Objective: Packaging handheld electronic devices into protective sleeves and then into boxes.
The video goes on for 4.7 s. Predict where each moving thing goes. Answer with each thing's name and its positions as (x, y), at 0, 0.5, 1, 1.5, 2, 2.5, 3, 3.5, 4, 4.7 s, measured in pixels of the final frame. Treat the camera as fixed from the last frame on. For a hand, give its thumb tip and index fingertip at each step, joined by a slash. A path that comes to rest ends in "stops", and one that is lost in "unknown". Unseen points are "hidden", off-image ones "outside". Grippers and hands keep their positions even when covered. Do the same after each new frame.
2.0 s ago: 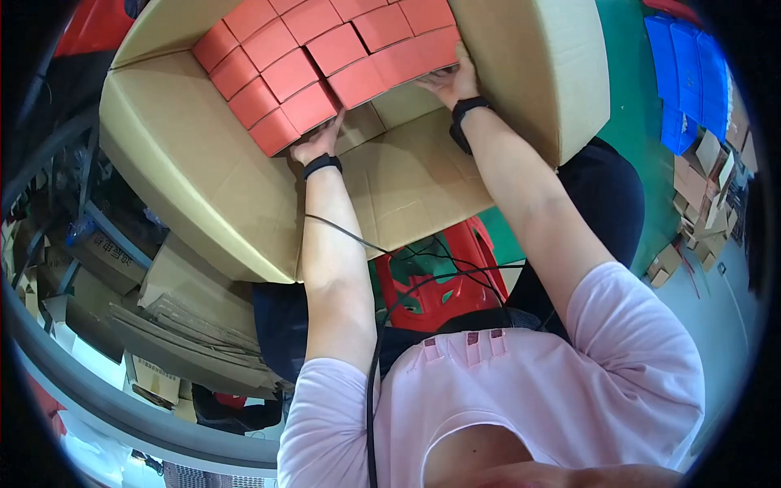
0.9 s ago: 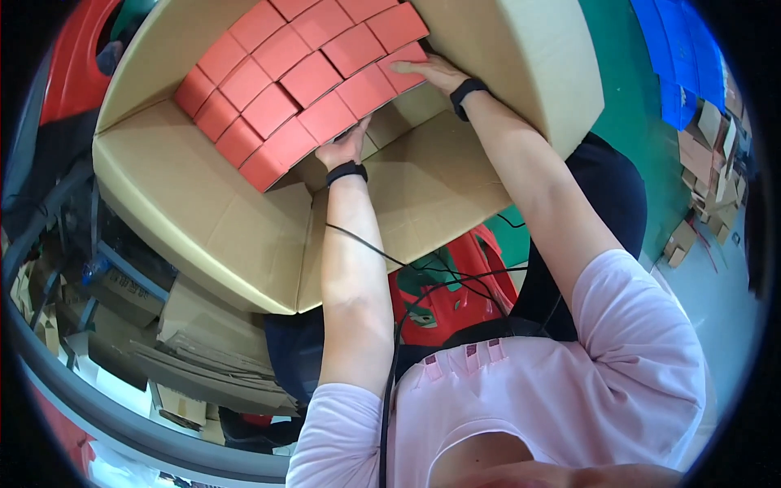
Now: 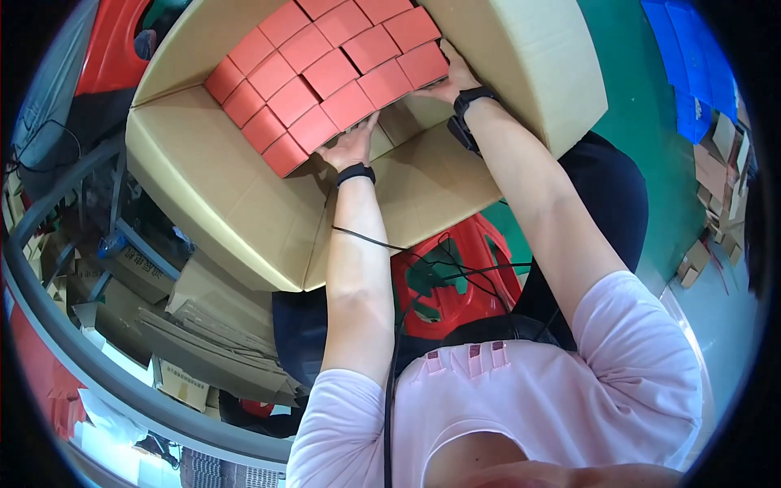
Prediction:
left hand: (307, 140)/(340, 107) (301, 137)/(324, 111) (332, 130)/(355, 114) (327, 126)/(349, 106) (348, 126)/(377, 121) (281, 177)/(311, 164) (266, 169)/(294, 156) (271, 164)/(306, 158) (263, 394)/(269, 342) outside
right hand: (441, 36)/(423, 49) (447, 47)/(427, 50) (436, 51)/(452, 57) (420, 65)/(429, 56) (410, 64)/(424, 50) (415, 50)/(434, 58) (408, 45)/(436, 23) (399, 38)/(408, 24) (545, 234)/(489, 123) unknown

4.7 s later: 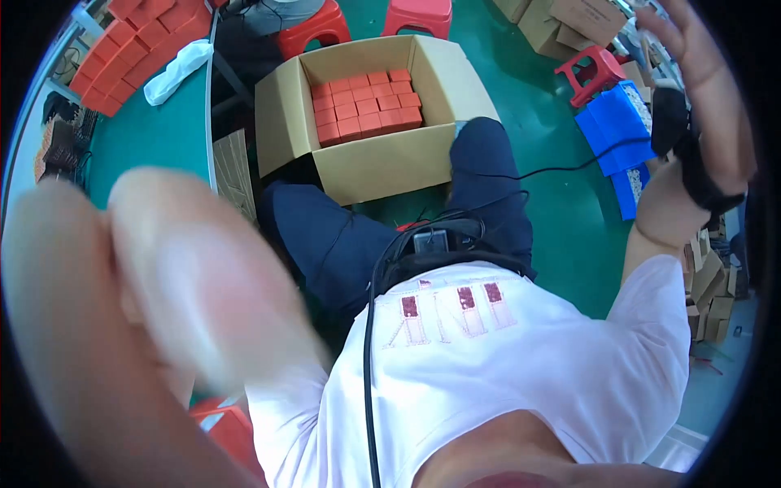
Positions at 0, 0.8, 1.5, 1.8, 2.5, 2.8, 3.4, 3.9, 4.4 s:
red handheld fan box: (135, 361) (135, 361) (135, 361) (135, 361) (141, 342) (78, 228) (103, 210) stops
red handheld fan box: hidden (193, 480) (193, 480) (193, 480) (193, 480) (193, 480) (193, 480) (179, 486) (181, 251)

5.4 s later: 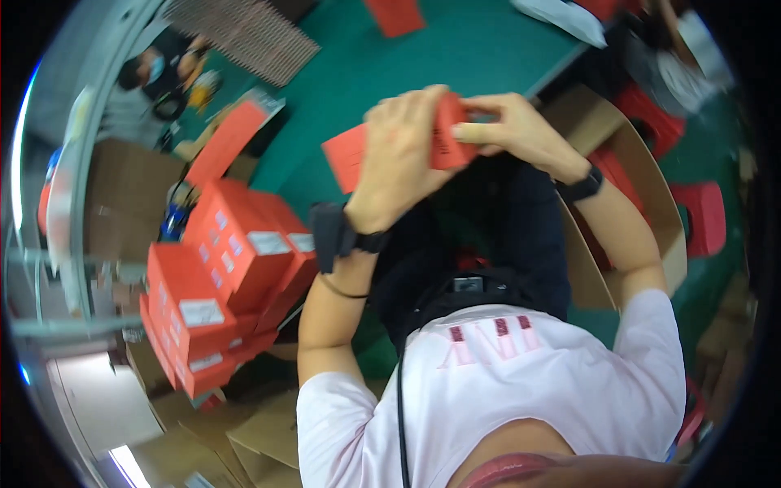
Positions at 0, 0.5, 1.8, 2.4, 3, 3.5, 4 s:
red handheld fan box: (397, 144) (373, 161) (311, 158) stops
red handheld fan box: (226, 143) (226, 143) (428, 74) (416, 104) (416, 107) (417, 95) (419, 105)
clear plastic tray: (262, 104) (262, 104) (499, 59) (493, 79) (501, 67) stops
fan in white sleeve: (561, 17) (561, 17) (561, 17) (561, 17) (561, 17) (548, 11) (565, 153)
left hand: (459, 153)/(446, 91) (437, 177)/(430, 111) (463, 136)/(450, 46) (470, 129)/(454, 60) (474, 125)/(451, 63) (481, 107)/(449, 42) (497, 68)/(556, 84)
right hand: (455, 134)/(451, 109) (439, 140)/(425, 129) (489, 107)/(489, 91) (522, 109)/(522, 95) (552, 79)/(537, 43) (535, 11)/outside (577, 165)/(549, 102)

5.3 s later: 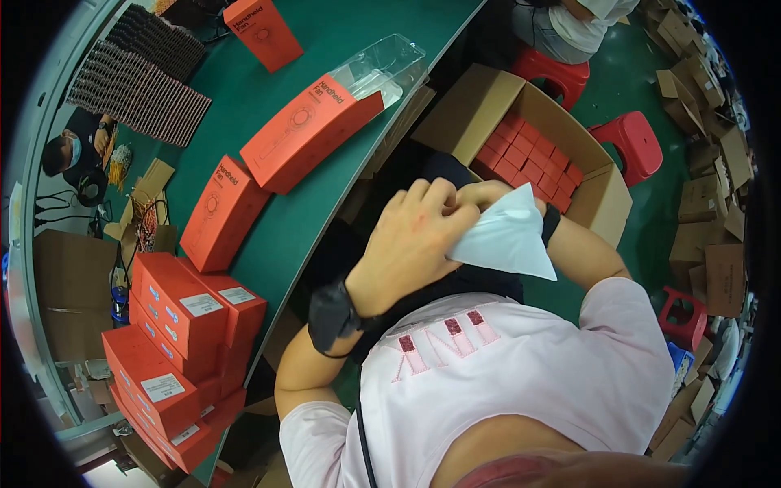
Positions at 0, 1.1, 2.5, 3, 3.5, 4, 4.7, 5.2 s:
red handheld fan box: (307, 134) hidden (300, 129) (299, 129) (298, 131) (294, 139) (298, 81) (263, 108)
clear plastic tray: (382, 71) (382, 71) (382, 71) (382, 71) (382, 71) (382, 71) (312, 4) (286, 77)
fan in white sleeve: (503, 234) (367, 83) (352, 68) (356, 59) (372, 65) (369, 75) (292, 26) (276, 86)
right hand: (469, 230)/(440, 216) (350, 88)/(349, 83) (346, 36)/(346, 34) (371, 3)/(371, 10) (347, 22)/(358, 24) (354, 65)/(362, 59) (346, 23)/outside (278, 58)/outside

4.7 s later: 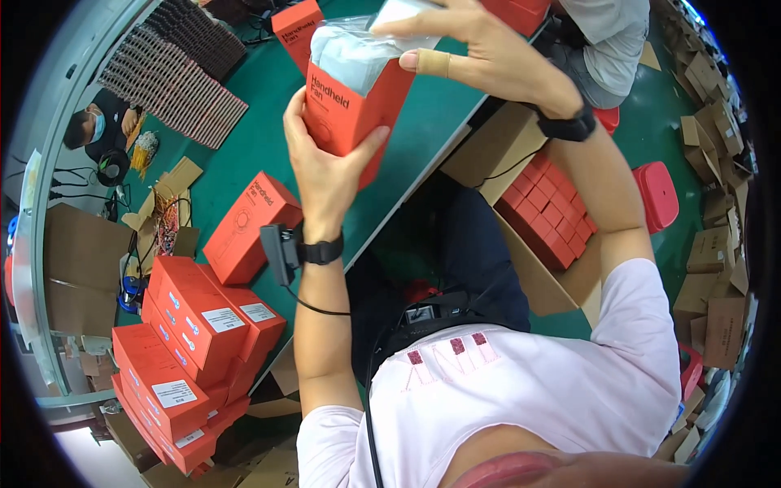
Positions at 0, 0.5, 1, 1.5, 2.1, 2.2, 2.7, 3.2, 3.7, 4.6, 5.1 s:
red handheld fan box: (251, 228) (251, 228) (251, 228) (251, 228) (251, 228) (251, 228) (259, 230) (326, 203) (349, 211) (344, 228) (353, 219)
red handheld fan box: (351, 116) (322, 149) (321, 150) (327, 143) (295, 78) (305, 89) stops
clear plastic tray: (372, 34) (333, 106) hidden hidden hidden hidden hidden hidden hidden hidden hidden
fan in white sleeve: (350, 55) (332, 113) hidden hidden hidden hidden hidden hidden hidden hidden hidden
left hand: (386, 131)/(312, 89) (374, 127)/(297, 92) (385, 127)/(295, 119) (389, 142)/(312, 127) (360, 294)/(348, 276) (347, 297)/(332, 283) (342, 291)/(307, 262) (358, 217)/(322, 135) (370, 230)/(354, 169) (362, 255)/(346, 192) unknown
right hand: (408, 64)/(389, 18) (339, 94)/outside (321, 143)/(307, 110) (336, 164)/(321, 84) (279, 55)/(252, 33) (268, 66)/(242, 37) (294, 220)/(257, 185) (414, 151)/(406, 131) (368, 208)/(362, 173) (376, 219)/(370, 196) (369, 215)/(377, 209)

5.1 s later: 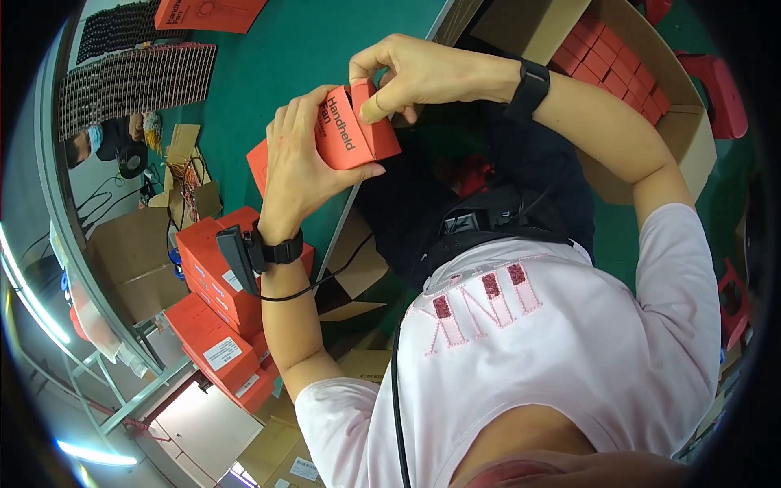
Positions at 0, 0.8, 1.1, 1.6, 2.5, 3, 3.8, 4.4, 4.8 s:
red handheld fan box: (330, 138) (305, 141) (309, 148) (322, 134) (289, 152) (245, 230) stops
clear plastic tray: hidden (350, 135) (350, 127) (345, 87) (328, 59) stops
white protective sleeve: hidden hidden hidden hidden (306, 61) (199, 101) (257, 152) (293, 149) (279, 126)
grey handheld fan: hidden hidden hidden hidden hidden hidden (320, 163) (393, 163) (385, 176)
right hand: (361, 119)/(374, 106) (385, 121)/(346, 124) (385, 121)/(316, 102) (353, 72)/(357, 72) (283, 23)/(294, 22) unknown

